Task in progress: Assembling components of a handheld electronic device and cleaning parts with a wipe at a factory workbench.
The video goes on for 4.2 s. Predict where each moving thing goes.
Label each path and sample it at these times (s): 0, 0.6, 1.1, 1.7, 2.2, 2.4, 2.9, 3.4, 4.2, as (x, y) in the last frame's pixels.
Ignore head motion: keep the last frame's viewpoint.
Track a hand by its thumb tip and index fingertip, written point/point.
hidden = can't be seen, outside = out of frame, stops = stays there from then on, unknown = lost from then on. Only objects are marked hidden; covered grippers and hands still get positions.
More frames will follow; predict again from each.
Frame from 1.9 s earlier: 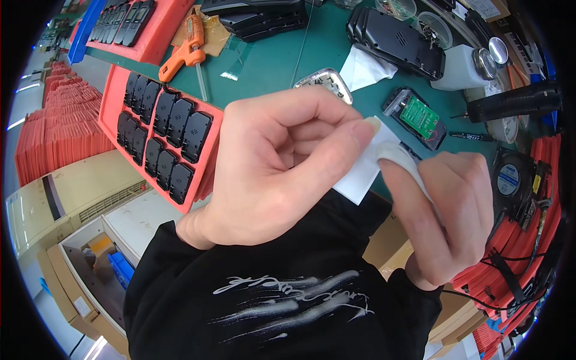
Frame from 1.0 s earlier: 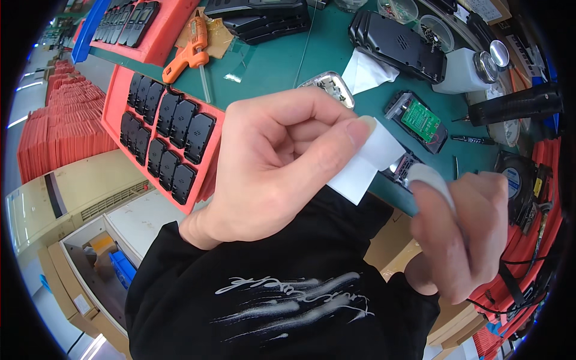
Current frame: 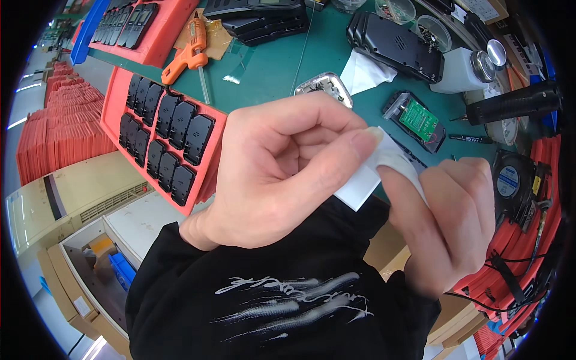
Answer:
small white display backlight panel with film: (365, 175) (362, 176) (357, 167) (359, 169) (358, 165) (353, 179) (361, 194) (366, 198) (373, 205)
white cleaning wipe: (400, 164) (397, 164) (437, 172) (439, 161) (405, 175) (395, 177) (403, 195) (415, 202) (422, 213)
left hand: (366, 143)/(371, 142) (365, 141)/(373, 147) (356, 128)/(363, 139) (350, 129)/(363, 140) (350, 138)/(354, 139) (354, 143)/(359, 149) (358, 176)/(355, 177) (359, 175)/(362, 176) (359, 273)/(387, 165)
right hand: (385, 216)/(397, 168) (389, 207)/(393, 170) (410, 202)/(431, 172) (418, 186)/(431, 165) (386, 193)/(410, 166) (371, 204)/(384, 184) (384, 211)/(393, 211) (395, 202)/(408, 214) (401, 215)/(419, 221)

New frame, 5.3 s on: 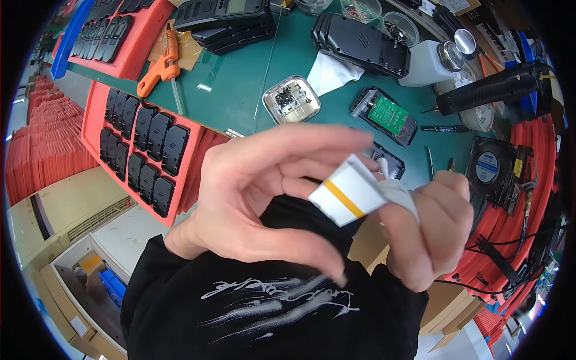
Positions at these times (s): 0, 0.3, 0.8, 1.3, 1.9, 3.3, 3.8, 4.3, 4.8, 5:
small white display backlight panel with film: (347, 190) (347, 175) (320, 183) (311, 208) (318, 220) (328, 204) (337, 219) (337, 216) (342, 210) (337, 210)
white cleaning wipe: (396, 193) (392, 190) (358, 208) (334, 213) (375, 202) (377, 200) (388, 190) (390, 186) (398, 213) (365, 209)
left hand: (338, 277)/(352, 149) (332, 218)/(308, 133) (334, 194)/(336, 166) (320, 180)/(326, 189) (307, 275)/(337, 190) (316, 230)/(322, 148) (322, 264)/(347, 175) (325, 255)/(342, 187) (331, 245)/(347, 177) (329, 241)/(347, 177)
right hand: (358, 202)/(383, 197) (377, 182)/(373, 198) (344, 205)/(359, 224) (343, 209)/(351, 232) (354, 206)/(364, 211) (354, 211)/(367, 205) (362, 208)/(385, 191) (365, 207)/(388, 188) (373, 226)/(391, 219) (348, 231)/(357, 215)

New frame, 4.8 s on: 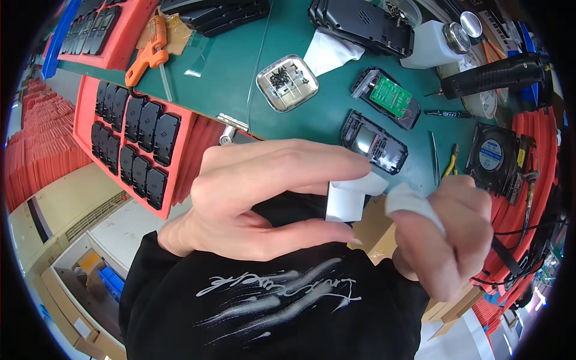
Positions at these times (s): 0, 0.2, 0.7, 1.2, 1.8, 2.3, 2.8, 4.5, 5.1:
small white display backlight panel with film: (347, 198) (341, 199) (341, 193) (340, 188) (335, 181) (335, 183) (336, 191) (339, 196) (341, 198)
white cleaning wipe: (409, 202) (372, 197) (388, 178) (372, 194) (403, 175) (400, 170) (368, 197) (396, 174) (387, 191)
left hand: (335, 237)/(353, 161) (333, 232)/(353, 161) (334, 230)/(352, 156) (333, 225)/(345, 148) (328, 226)/(335, 141) (326, 229)/(332, 142) (326, 234)/(339, 143) (322, 250)/(343, 150) (336, 241)/(351, 154)
right hand: (381, 215)/(403, 208) (352, 221)/(364, 203) (373, 223)/(383, 182) (362, 223)/(367, 203) (386, 213)/(391, 182) (378, 209)/(392, 180) (352, 230)/(355, 200) (406, 182)/(410, 155) (386, 186)/(389, 170)

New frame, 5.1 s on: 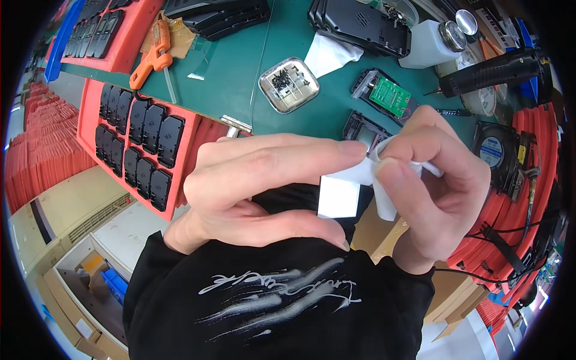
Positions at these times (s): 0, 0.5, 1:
small white display backlight panel with film: (340, 193) (343, 182) (351, 206)
white cleaning wipe: (385, 184) (383, 177) (399, 193)
left hand: (336, 235)/(348, 149) (320, 196)/(331, 137) (325, 228)/(347, 141)
right hand: (383, 179)/(386, 164) (378, 155)/(381, 156) (396, 170)/(398, 176)

